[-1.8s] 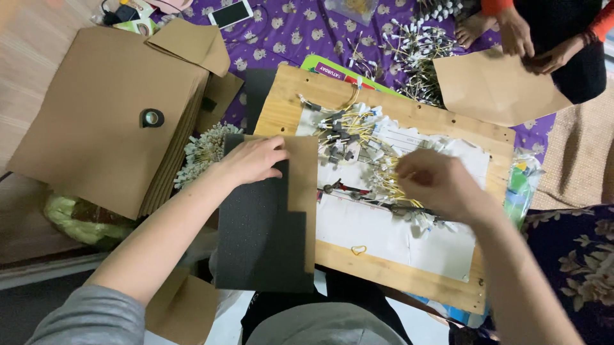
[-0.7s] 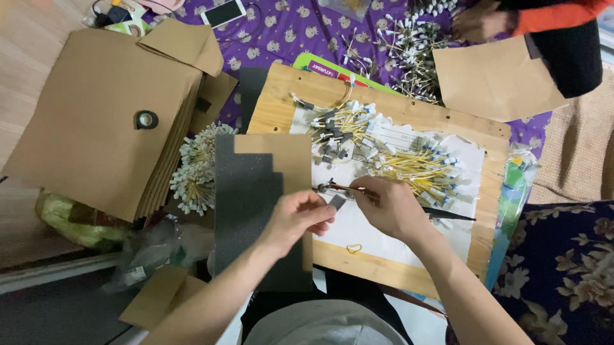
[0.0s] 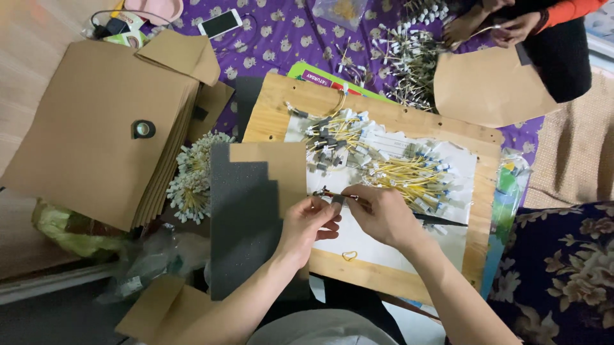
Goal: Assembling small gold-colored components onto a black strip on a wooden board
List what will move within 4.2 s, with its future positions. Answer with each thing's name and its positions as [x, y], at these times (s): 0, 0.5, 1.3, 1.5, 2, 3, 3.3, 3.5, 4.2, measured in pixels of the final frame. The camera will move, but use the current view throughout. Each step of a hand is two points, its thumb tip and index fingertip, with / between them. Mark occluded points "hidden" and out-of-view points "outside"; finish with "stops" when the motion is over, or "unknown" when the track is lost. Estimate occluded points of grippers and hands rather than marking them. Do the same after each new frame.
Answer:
yellow wire with white connectors: [340, 196] [338, 195] [348, 201] [347, 201] [344, 219] hidden hidden hidden hidden
small black foam strip: [338, 200] [338, 199] [352, 203] [348, 203] [349, 221] hidden hidden hidden hidden
small bunch of yellow wires: hidden hidden hidden hidden hidden hidden hidden [430, 156] [419, 167]
left hand: [340, 205]/[332, 212] [344, 200]/[336, 217] [352, 216]/[349, 181] [340, 210]/[341, 179] [350, 234]/[354, 182] [253, 157]/[262, 133] [244, 164]/[248, 141] [226, 159]/[240, 141] [236, 169]/[236, 155]
right hand: [352, 205]/[344, 197] [351, 204]/[349, 198] [369, 211]/[364, 208] [362, 217]/[361, 212] [362, 225]/[360, 229] [407, 166]/[412, 164] [417, 174]/[427, 173] [430, 160]/[427, 165] [415, 171]/[408, 172]

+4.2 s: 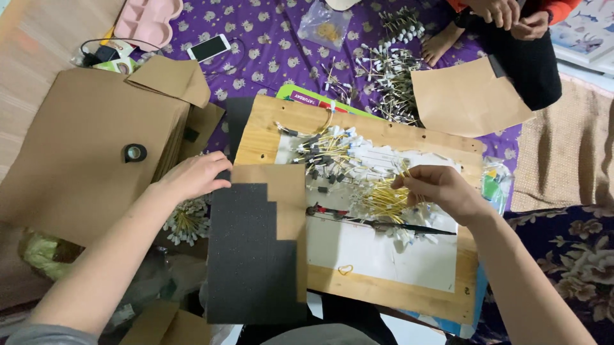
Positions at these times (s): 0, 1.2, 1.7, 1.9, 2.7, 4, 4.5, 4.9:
small bunch of yellow wires: [405, 176] [421, 189] [353, 199] [349, 205] [348, 201] [377, 209] [366, 212] [372, 213]
yellow wire with white connectors: hidden hidden [327, 211] [327, 212] [321, 211] [333, 214] [327, 215] [326, 223]
small black foam strip: [224, 175] [343, 162] [307, 193] [297, 193] [326, 216] [338, 217] [334, 217] [335, 224]
left hand: [229, 186]/[228, 172] [355, 187]/[335, 164] [313, 206]/[295, 196] [303, 205]/[286, 199] [332, 221]/[321, 230] [340, 229]/[341, 206] [316, 198]/[328, 187] [338, 232]/[344, 207]
right hand: [402, 180]/[395, 182] [402, 190]/[392, 185] [339, 215]/[342, 209] [337, 220]/[342, 214] [336, 218]/[336, 211] [348, 220]/[351, 219] [347, 227]/[351, 224] [341, 228]/[343, 227]

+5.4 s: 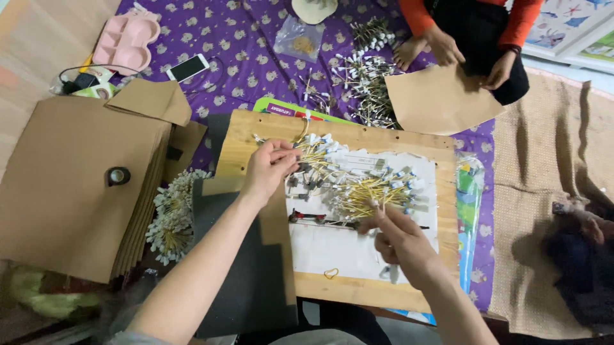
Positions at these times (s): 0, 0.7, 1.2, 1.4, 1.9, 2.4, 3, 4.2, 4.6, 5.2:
small bunch of yellow wires: [378, 209] [337, 211] [312, 213] [316, 214] [327, 216] [326, 217] [323, 215] stops
yellow wire with white connectors: hidden [315, 199] [299, 210] [310, 216] [303, 218] stops
small black foam strip: hidden hidden hidden hidden hidden [190, 192] [189, 194] [175, 192] [295, 233] [305, 224]
left hand: [293, 159]/[293, 150] [305, 201]/[305, 194] [284, 215]/[289, 212] [253, 198]/[252, 195] [202, 201]/[205, 182] [202, 200]/[193, 192] [203, 198]/[195, 189] [194, 198]/[177, 186] [293, 242]/[290, 242] [303, 229]/[299, 235]
right hand: [379, 212]/[362, 202] [323, 202]/[323, 216] [308, 215]/[309, 212] [321, 217]/[320, 209] [313, 222]/[317, 216] [312, 222]/[314, 214] [311, 222]/[316, 214] [314, 225]/[317, 214] [314, 219]/[316, 217] [314, 220]/[314, 217]

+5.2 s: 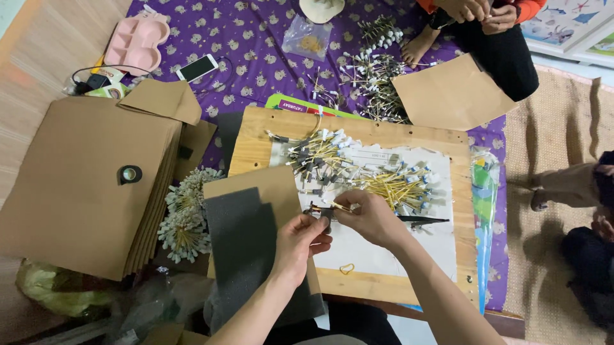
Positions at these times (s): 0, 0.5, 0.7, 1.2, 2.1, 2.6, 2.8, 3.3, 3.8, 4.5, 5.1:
small bunch of yellow wires: [342, 206] [338, 206] [351, 202] [359, 207] [359, 211] [360, 214] [363, 213] hidden hidden [343, 213] [355, 206]
yellow wire with white connectors: [324, 210] [327, 211] [334, 208] [337, 208] [343, 215] [338, 226] [342, 226] [309, 157] hidden hidden hidden
small black foam strip: [326, 217] [326, 216] [336, 211] [338, 207] [346, 215] [343, 225] hidden hidden hidden hidden hidden
yellow wire with white connectors: hidden hidden hidden hidden hidden hidden hidden hidden [345, 211] [321, 210] [327, 208]
left hand: [325, 221]/[320, 228] [327, 215]/[325, 230] [321, 215]/[336, 231] [325, 193]/[347, 204] [343, 221]/[344, 182] [348, 230]/[360, 197] [348, 225]/[365, 201] [324, 155]/[323, 148] [342, 214]/[343, 207] [300, 207]/[301, 204] [257, 209]/[260, 194]
right hand: [336, 212]/[335, 210] [339, 216]/[338, 205] [338, 210]/[343, 200] [350, 218]/[350, 216] [354, 221]/[354, 224] [349, 227]/[353, 232] [350, 226]/[356, 233] [393, 212]/[386, 215] [350, 219]/[349, 241] [331, 214]/[336, 211] [342, 209]/[348, 204]

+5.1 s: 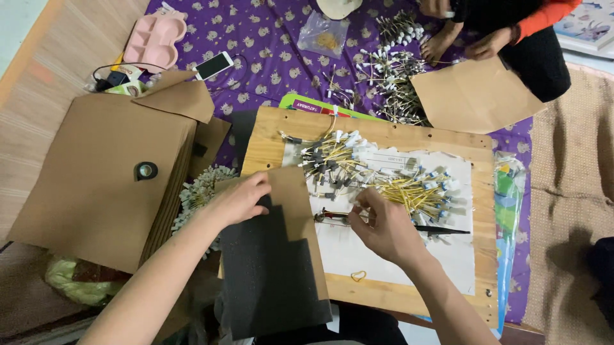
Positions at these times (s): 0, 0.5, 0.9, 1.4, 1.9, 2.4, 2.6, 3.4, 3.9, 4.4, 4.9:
small bunch of yellow wires: [366, 215] [360, 215] [358, 217] [358, 217] [359, 218] [357, 218] [357, 210] [362, 220] [372, 227] [383, 233] [377, 238]
yellow wire with white connectors: [336, 215] [334, 211] [332, 214] [334, 215] [334, 215] [335, 216] [337, 215] [341, 224] [367, 230] [362, 236] [361, 244]
small black foam strip: [265, 199] [286, 198] [336, 222] [336, 223] [337, 221] [338, 223] [338, 220] [341, 225] [362, 227] [362, 237] [360, 245]
left hand: [265, 211]/[269, 196] [284, 208]/[275, 204] [335, 229]/[328, 232] [335, 229]/[329, 236] [335, 226]/[329, 235] [338, 215]/[327, 225] [338, 229]/[346, 255] [337, 232]/[341, 204] [336, 200]/[353, 199] [359, 252]/[366, 204] [369, 255]/[373, 232]
right hand: [352, 217]/[358, 211] [346, 215]/[346, 210] [349, 218]/[347, 216] [349, 219]/[348, 218] [349, 218]/[348, 217] [348, 219]/[349, 217] [349, 214]/[350, 217] [352, 226]/[362, 238] [380, 238]/[376, 227] [370, 237]/[377, 253] [366, 247]/[372, 257]

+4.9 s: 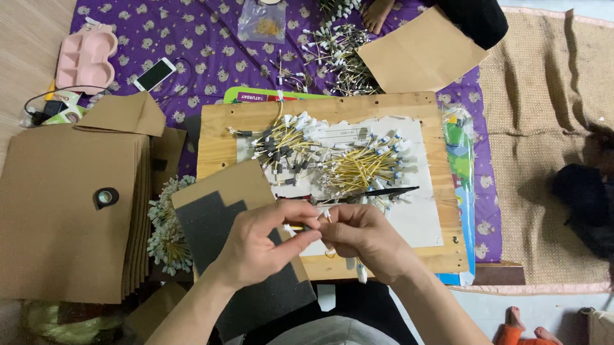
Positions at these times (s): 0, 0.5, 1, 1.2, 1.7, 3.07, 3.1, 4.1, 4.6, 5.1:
black foam sheet on brown backing: [242, 247] [242, 247] [243, 251] [240, 251] [230, 249] stops
yellow wire with white connectors: [303, 227] [246, 162] stops
small black foam strip: [310, 227] [254, 158] hidden hidden hidden hidden hidden hidden hidden hidden
yellow wire with white connectors: hidden hidden [286, 202] [288, 203] [294, 202] [294, 200] [292, 200] [294, 204] [295, 214] [292, 228]
small black foam strip: hidden hidden [219, 210] [216, 211] [294, 213] [292, 203] [292, 202] [302, 208] [303, 216] [301, 227]
left hand: [318, 235]/[317, 212] [255, 169]/[245, 145] [227, 217]/[223, 202] [226, 221]/[209, 208] [296, 220]/[290, 221] [278, 206]/[305, 221] [273, 203]/[305, 217] [269, 200]/[305, 207] [299, 216]/[306, 206] [299, 245]/[300, 196]
right hand: [318, 227]/[328, 237] [323, 196]/[312, 177] [290, 201]/[286, 199] [294, 204]/[291, 202] [305, 205]/[300, 200] [300, 200]/[300, 196] [300, 200]/[300, 195] [318, 203]/[310, 208] [316, 217]/[310, 224] [315, 230]/[315, 228]

